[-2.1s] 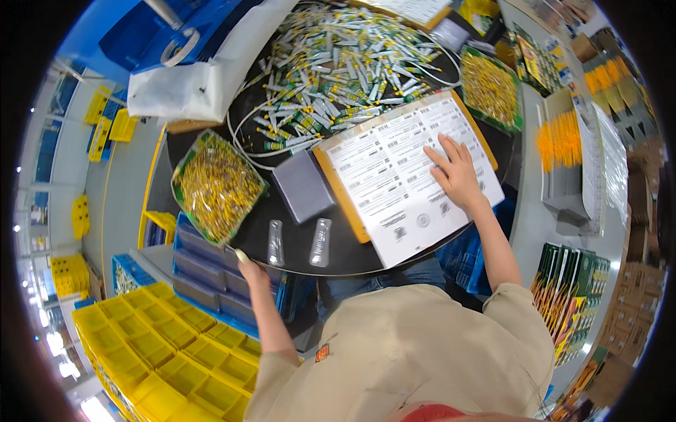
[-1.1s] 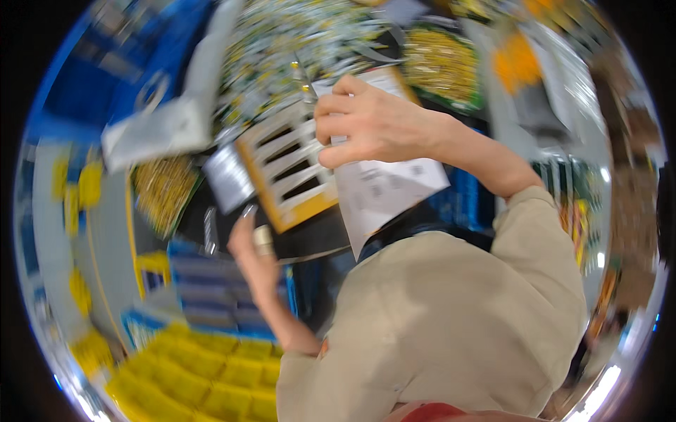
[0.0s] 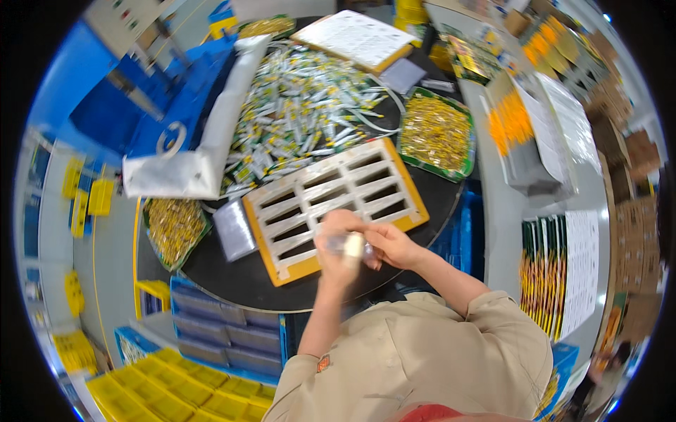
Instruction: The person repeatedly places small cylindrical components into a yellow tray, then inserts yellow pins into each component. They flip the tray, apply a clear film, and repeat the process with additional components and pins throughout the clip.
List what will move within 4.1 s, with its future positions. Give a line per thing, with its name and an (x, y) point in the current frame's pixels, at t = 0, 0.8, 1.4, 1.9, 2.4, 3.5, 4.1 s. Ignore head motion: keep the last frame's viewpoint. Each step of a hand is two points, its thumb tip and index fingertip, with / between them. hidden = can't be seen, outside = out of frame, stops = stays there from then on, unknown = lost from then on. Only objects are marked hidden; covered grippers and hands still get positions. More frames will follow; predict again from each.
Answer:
small stack of clear plastic blisters: (351, 247) (295, 243) (304, 260) (313, 273) (344, 243) (338, 261) (367, 230)
left hand: (365, 234)/(363, 224) (274, 224)/(273, 231) (283, 245)/(284, 255) (291, 260)/(294, 268) (330, 224)/(325, 230) (331, 240)/(331, 251) (369, 200)/(363, 210)
right hand: (370, 233)/(354, 233) (282, 214)/(280, 210) (291, 226)/(286, 217) (306, 259)/(301, 253) (323, 191)/(320, 185) (343, 233)/(344, 227) (373, 155)/(371, 146)

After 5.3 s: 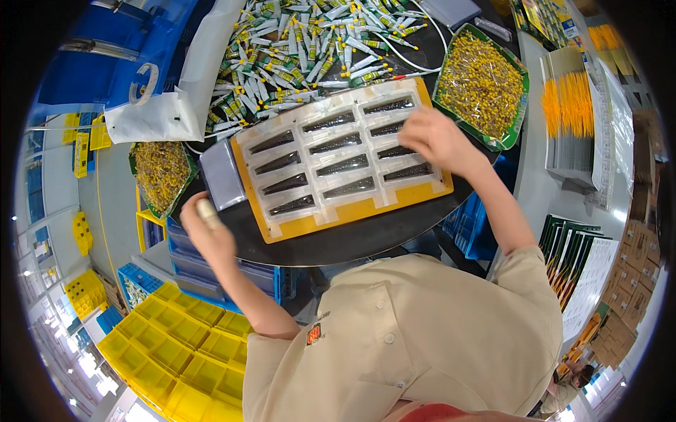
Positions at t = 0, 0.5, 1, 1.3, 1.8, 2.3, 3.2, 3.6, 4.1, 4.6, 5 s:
glue tube with yellow cap: hidden (369, 73) (390, 105) stops
glue tube with yellow cap: hidden hidden hidden (286, 144) (279, 162) stops
glue tube with yellow cap: hidden hidden hidden (336, 92) (329, 122) stops
glue tube with yellow cap: hidden hidden hidden hidden (260, 115) (273, 142) stops
glue tube with yellow cap: hidden hidden hidden hidden hidden (308, 88) (337, 143) stops
glue tube with yellow cap: hidden hidden hidden hidden hidden hidden (322, 197) (322, 197) (352, 187) stops
glue tube with yellow cap: hidden hidden hidden hidden hidden hidden hidden (281, 203) (300, 209) (293, 204) (293, 204)
left hand: (206, 209)/(203, 198) (249, 129)/(242, 120) (322, 82)/(323, 72) (279, 156)/(285, 141) (252, 130)/(257, 120) (273, 84)/(261, 75) (287, 189)/(294, 174) (288, 206)/(284, 191) (293, 201)/(291, 198) (293, 188)/(289, 176) (281, 184)/(276, 178)
right hand: (408, 144)/(407, 139) (390, 78)/(385, 68) (356, 49)/(346, 28) (349, 98)/(346, 92) (338, 76)/(332, 69) (319, 83)/(320, 79) (288, 77)/(285, 67) (368, 170)/(355, 166) (363, 192)/(361, 185) (358, 160)/(336, 140) (321, 74)/(311, 70)

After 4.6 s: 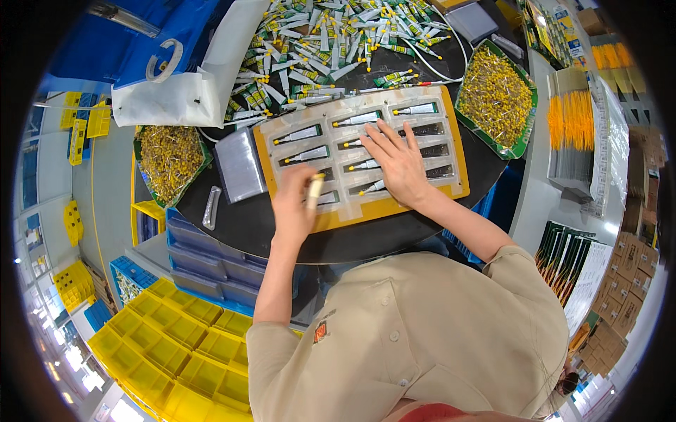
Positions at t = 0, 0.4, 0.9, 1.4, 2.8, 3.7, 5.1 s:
glue tube with yellow cap: hidden (340, 74) (434, 125) (422, 130) stops
left hand: (316, 183)/(315, 170) (302, 178)/(298, 172) (373, 177)/(358, 134) (330, 60)/(339, 54) (443, 120)/(453, 103) (501, 123)/(512, 83) (337, 157)/(336, 148)
right hand: (381, 159)/(361, 138) (347, 73)/(337, 68) (431, 128)/(440, 121) (395, 49)/(397, 42) (478, 107)/(477, 97) (498, 101)/(497, 95) (338, 142)/(332, 137)

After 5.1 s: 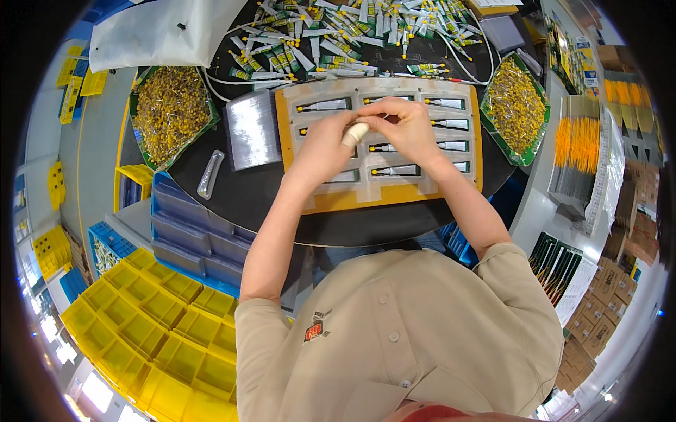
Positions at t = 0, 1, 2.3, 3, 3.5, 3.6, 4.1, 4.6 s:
left hand: (363, 135)/(361, 125) (350, 117)/(354, 110) (395, 151)/(398, 155) (359, 179)/(362, 169) (313, 186)/(317, 175) (324, 188)/(328, 177) (193, 135)/(190, 130) (177, 132)/(147, 126)
right hand: (364, 120)/(359, 113) (405, 128)/(410, 125) (457, 159)/(458, 146) (387, 179)/(385, 162) (352, 148)/(355, 142) (346, 149)/(348, 144) (343, 108)/(340, 98) (352, 173)/(347, 164)

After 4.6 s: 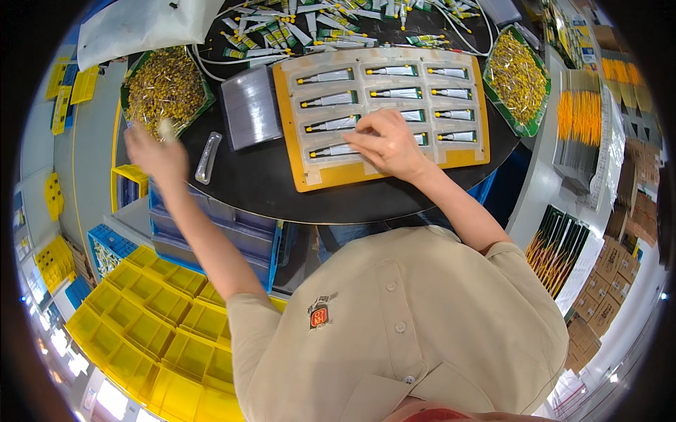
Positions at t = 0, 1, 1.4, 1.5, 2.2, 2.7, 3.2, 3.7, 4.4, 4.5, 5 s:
white-backed printed card with orange loop: hidden (612, 144) (607, 117) (614, 128) (547, 97) (397, 127) (372, 141) (299, 135) (155, 67) hidden hidden
white-backed printed blister card: hidden hidden hidden hidden hidden hidden hidden (531, 22) (454, 112) (433, 124) (384, 136)
yellow twelve-slot tray: (384, 114) (384, 114) (384, 114) (384, 114) (384, 114) (384, 114) (384, 114) (329, 118) (170, 62) (170, 62) hidden
yellow twelve-slot tray: hidden hidden hidden hidden hidden hidden hidden (521, 25) (440, 97) (421, 108) (375, 111)
left hand: (171, 118)/(139, 115) (329, 127)/(299, 87) (263, 126)/(245, 98) (282, 125)/(265, 95) (383, 79)/(383, 57) (288, 57)/(271, 34) (363, 113)/(354, 77) (341, 86)/(319, 53) (321, 214)/(319, 203) (277, 205)/(277, 197) (263, 202)/(274, 214)
right hand: (357, 145)/(351, 137) (591, 131)/(603, 134) (597, 138)/(599, 136) (600, 143)/(601, 138) (557, 167)/(572, 155) (457, 194)/(444, 189) (529, 135)/(522, 125) (462, 174)/(451, 170) (462, 104)/(463, 83) (448, 111)/(446, 88) (381, 119)/(392, 86)

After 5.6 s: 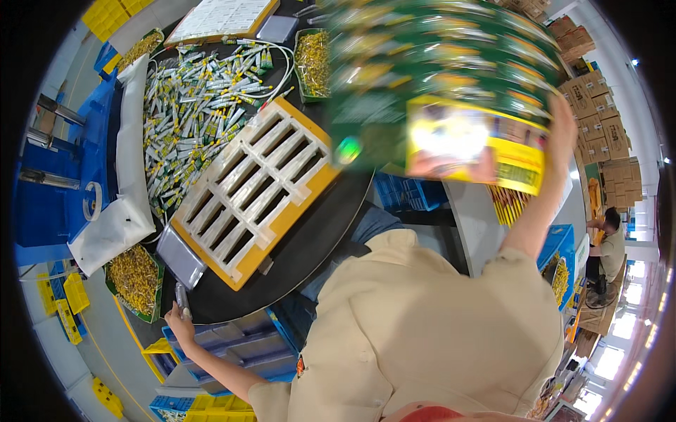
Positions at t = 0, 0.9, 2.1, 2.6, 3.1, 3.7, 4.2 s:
white-backed printed blister card: (444, 95) (517, 137) stops
small stack of clear plastic blisters: (183, 302) (308, 217) (269, 251) (284, 260) (293, 223) (297, 235) (318, 242)
left hand: (180, 311)/(163, 298) (273, 220)/(265, 216) (227, 249)/(234, 261) (249, 260)/(255, 265) (246, 207)/(248, 214) (260, 212)/(266, 222) (289, 218)/(290, 225)
right hand: (551, 107)/(543, 95) (279, 204)/(278, 208) (220, 219)/(206, 215) (248, 252)/(243, 247) (234, 166)/(228, 162) (262, 201)/(257, 198) (278, 200)/(271, 192)

